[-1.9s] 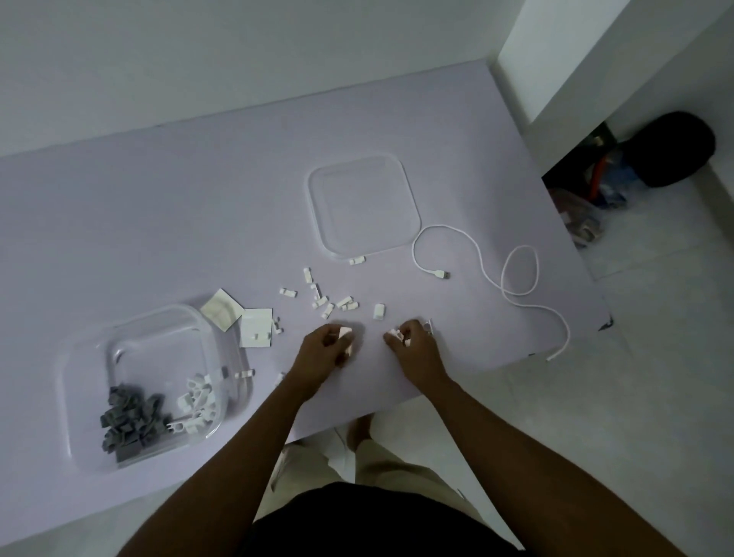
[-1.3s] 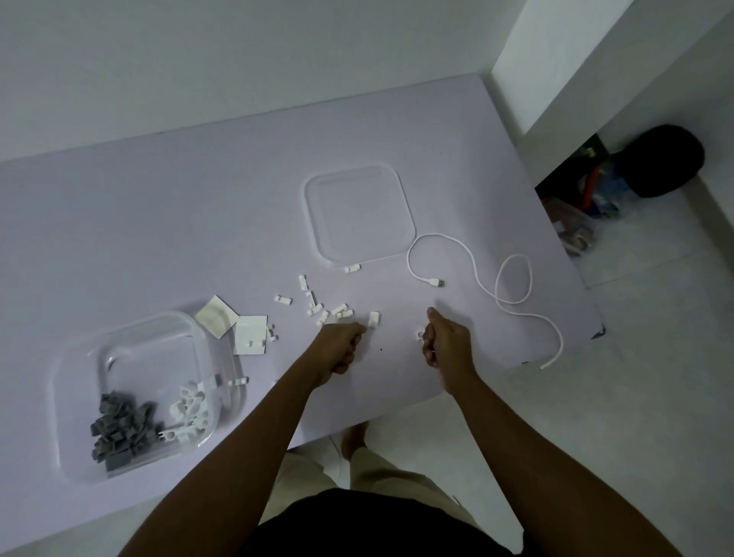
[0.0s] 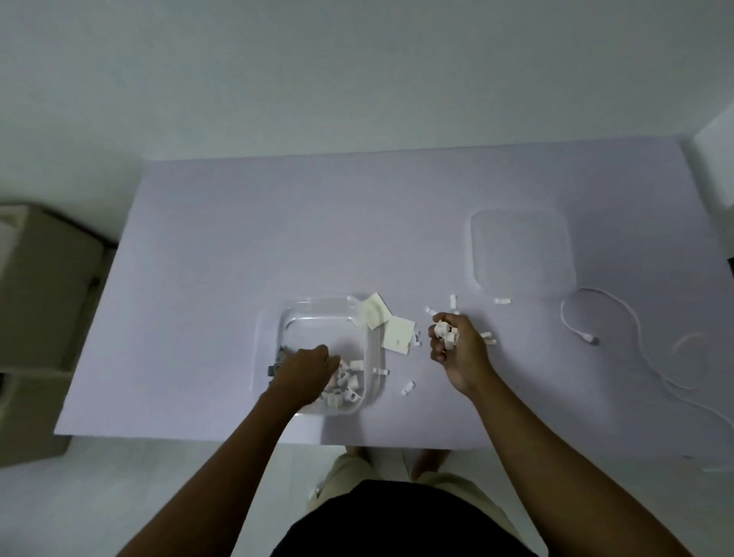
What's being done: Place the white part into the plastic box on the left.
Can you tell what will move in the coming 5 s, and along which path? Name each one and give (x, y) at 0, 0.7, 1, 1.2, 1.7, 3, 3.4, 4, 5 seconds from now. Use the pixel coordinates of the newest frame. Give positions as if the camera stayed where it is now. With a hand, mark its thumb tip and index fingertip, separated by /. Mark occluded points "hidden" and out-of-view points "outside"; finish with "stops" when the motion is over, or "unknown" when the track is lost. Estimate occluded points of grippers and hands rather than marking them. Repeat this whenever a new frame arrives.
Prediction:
handful of white plastic clips: (342, 381) (327, 384) hidden hidden hidden hidden hidden hidden hidden
handful of white plastic clips: (446, 334) (376, 338) (327, 367) (328, 370) (332, 379) (341, 371) stops
bunch of small white parts: (476, 336) (476, 336) (476, 336) (476, 336) (476, 336) (467, 341) (464, 339) (460, 343) (486, 343)
bunch of small white parts: hidden hidden hidden hidden hidden (404, 351) (416, 342) stops
left hand: (324, 385)/(324, 375) (315, 366)/(322, 366) (268, 342)/(255, 323) (261, 346)/(257, 331) (258, 345)/(259, 333) (396, 376)/(387, 365) (422, 371)/(421, 366) (414, 344)/(394, 339) (428, 356)/(417, 350)
right hand: (437, 319)/(432, 321) (365, 321)/(361, 331) (309, 347)/(316, 363) (308, 382)/(322, 390) (322, 388)/(325, 393) (471, 359)/(476, 344) (466, 355)/(463, 328) (460, 344)/(460, 343) (472, 340)/(482, 356)

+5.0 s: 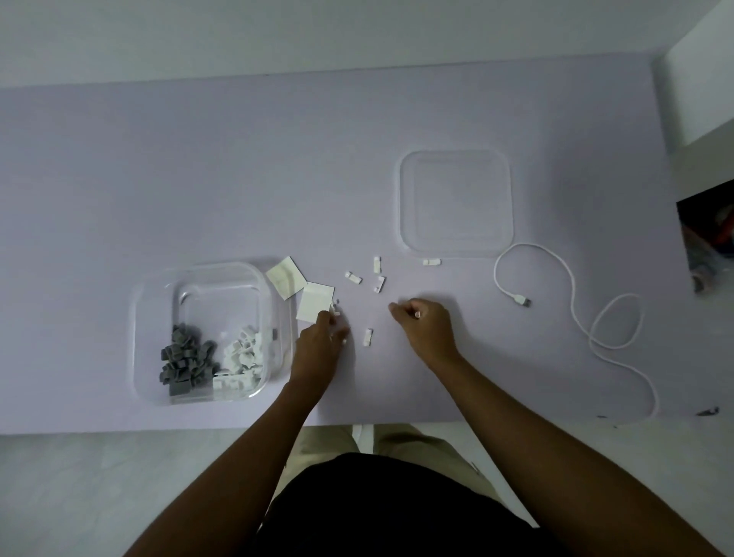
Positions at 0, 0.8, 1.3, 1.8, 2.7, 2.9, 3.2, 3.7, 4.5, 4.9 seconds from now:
bunch of small white parts: (411, 310) (388, 319) (402, 295) (385, 288) (416, 286) (403, 292) (409, 290) (410, 284) (426, 289) (435, 311)
bunch of small white parts: (336, 312) (341, 334) (342, 319) (336, 329) (346, 303) (348, 298) (346, 294) (350, 293) (336, 312) hidden
small white plastic part: (431, 262) (431, 262) (431, 262) (431, 262) (409, 274) (404, 292) hidden hidden hidden hidden
left hand: (344, 328)/(334, 322) (350, 336)/(344, 326) (341, 306)/(337, 326) (340, 318)/(338, 327) (345, 307)/(326, 305) (347, 297)/(338, 301) (345, 302)/(341, 309) (345, 297)/(335, 300) (338, 304)/(341, 313) (352, 279)/(338, 297)
right hand: (392, 310)/(403, 326) (402, 308)/(387, 312) (383, 291)/(392, 300) (369, 293)/(380, 284) (409, 282)/(413, 272) (397, 295)/(403, 293) (402, 291)/(410, 296) (403, 287)/(404, 286) (407, 285)/(419, 285) (434, 285)/(430, 303)

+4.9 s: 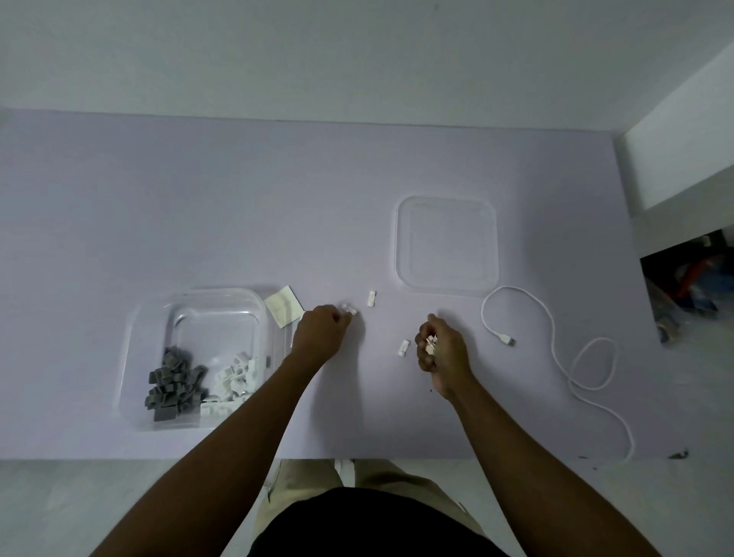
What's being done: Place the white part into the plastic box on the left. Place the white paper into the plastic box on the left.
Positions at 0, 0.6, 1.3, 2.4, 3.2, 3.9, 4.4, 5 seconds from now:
white paper square: (308, 330) (308, 330) (308, 330) (308, 330) (308, 330) (308, 330) (307, 331) (377, 315)
bunch of small white parts: (431, 345) (413, 355) (390, 306) (270, 326) (210, 343) (196, 331) (185, 322) (185, 322)
bunch of small white parts: hidden hidden (329, 315) hidden (188, 319) (188, 319) hidden hidden
small white plastic part: (349, 309) (340, 312) (329, 315) hidden hidden hidden hidden hidden
left hand: (350, 311)/(335, 328) (362, 315)/(342, 309) (339, 313)/(326, 318) (181, 325)/(182, 319) (139, 299)/(165, 310) (160, 265)/(164, 261) (289, 302)/(282, 272) (312, 305)/(314, 285)
right hand: (428, 321)/(424, 338) (396, 356)/(408, 342) (375, 300)/(378, 292) (246, 297)/(249, 300) (189, 329)/(184, 330) (238, 295)/(231, 294) (296, 353)/(318, 310) (364, 330)/(384, 311)

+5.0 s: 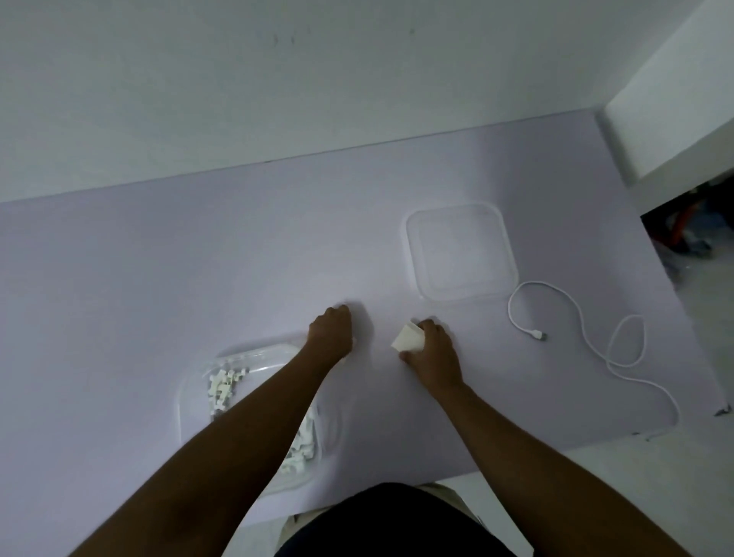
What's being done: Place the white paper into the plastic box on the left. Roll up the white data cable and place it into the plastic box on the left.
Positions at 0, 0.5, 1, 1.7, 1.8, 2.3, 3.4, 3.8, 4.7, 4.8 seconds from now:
white data cable: (596, 348) (596, 348) (596, 348) (596, 348) (596, 348) (596, 346) (500, 394) outside hidden outside
white paper square: (316, 352) (311, 345) (254, 392) (260, 386) stops
white paper square: (409, 338) (353, 332) (277, 389) (290, 386) stops
left hand: (344, 342)/(340, 320) (289, 339)/(288, 335) (228, 396)/(227, 386) (261, 365)/(262, 366) (301, 350)/(303, 350) (467, 333)/(463, 327) (535, 544)/(457, 543) unknown
right hand: (400, 356)/(416, 332) (355, 332)/(351, 328) (282, 382)/(284, 393) (324, 339)/(323, 342) (376, 330)/(371, 330) (525, 346)/(520, 330) (556, 227)/(520, 287) unknown

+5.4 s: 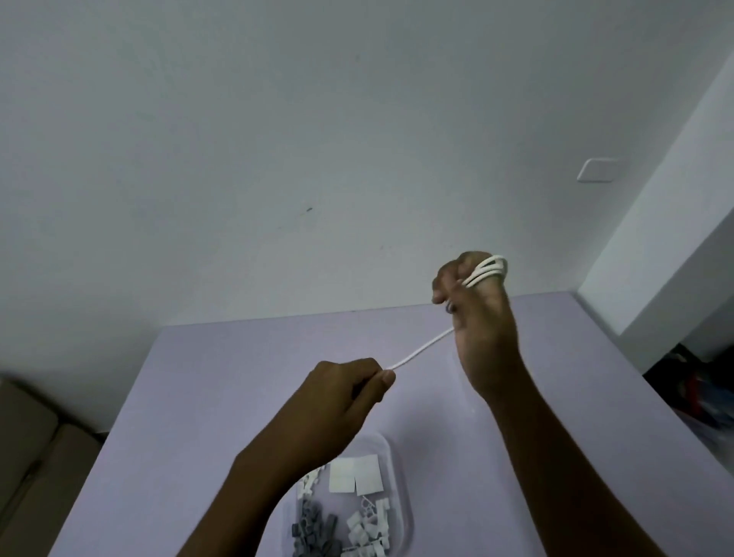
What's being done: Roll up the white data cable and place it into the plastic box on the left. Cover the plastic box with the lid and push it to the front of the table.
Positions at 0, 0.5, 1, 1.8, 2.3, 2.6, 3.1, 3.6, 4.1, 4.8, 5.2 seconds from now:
white data cable: (476, 281) (388, 347) (404, 353) (420, 345) (402, 360) (388, 344) (371, 354) (340, 416) (341, 490) (336, 495) (336, 495)
left hand: (391, 372)/(374, 406) (355, 329)/(368, 331) (392, 346)/(405, 343) (397, 331)/(400, 348) (353, 344)/(374, 337) (367, 339)/(381, 336) (369, 341)/(369, 367) (332, 416)/(325, 417) (327, 484)/(323, 489) (377, 405)/(372, 406) (459, 377)/(438, 374)
right hand: (441, 286)/(455, 283) (369, 360)/(403, 381) (410, 342)/(436, 359) (434, 333)/(424, 348) (421, 338)/(404, 354) (408, 337)/(389, 349) (380, 345)/(373, 354) (351, 410)/(351, 408) (353, 486)/(363, 480) (403, 418)/(397, 421) (500, 384)/(499, 382)

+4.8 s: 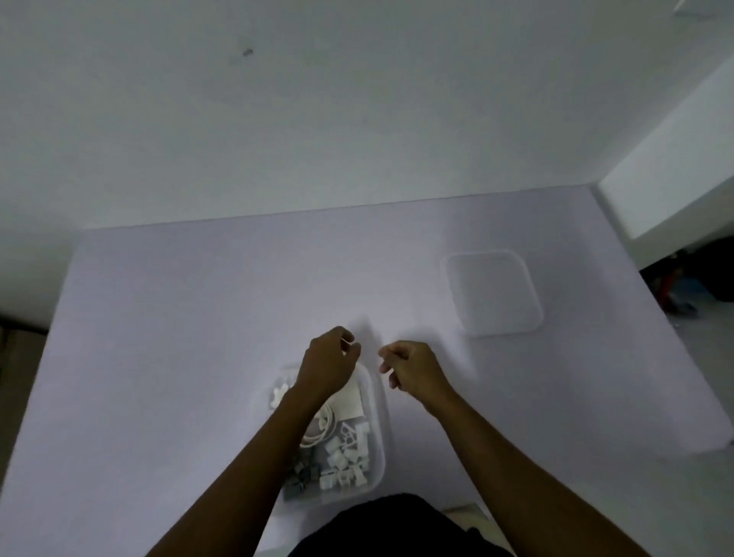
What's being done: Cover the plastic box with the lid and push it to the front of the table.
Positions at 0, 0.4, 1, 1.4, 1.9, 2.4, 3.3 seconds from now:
clear plastic box: (319, 436) (319, 436) (319, 436) (319, 436) (319, 436) (319, 432) (398, 301)
clear plastic lid: (493, 293) (493, 293) (489, 288) (445, 291) (320, 405) (317, 432) (399, 295)
left hand: (357, 342)/(351, 341) (454, 298)/(429, 290) (460, 281)/(441, 284) (401, 278)/(384, 272) (273, 395)/(254, 388) (269, 431)/(249, 422) (363, 284)/(346, 284)
right hand: (388, 355)/(380, 358) (500, 305)/(498, 301) (522, 287)/(531, 286) (491, 288)/(497, 285) (366, 390)/(386, 405) (359, 416)/(378, 433) (440, 284)/(447, 296)

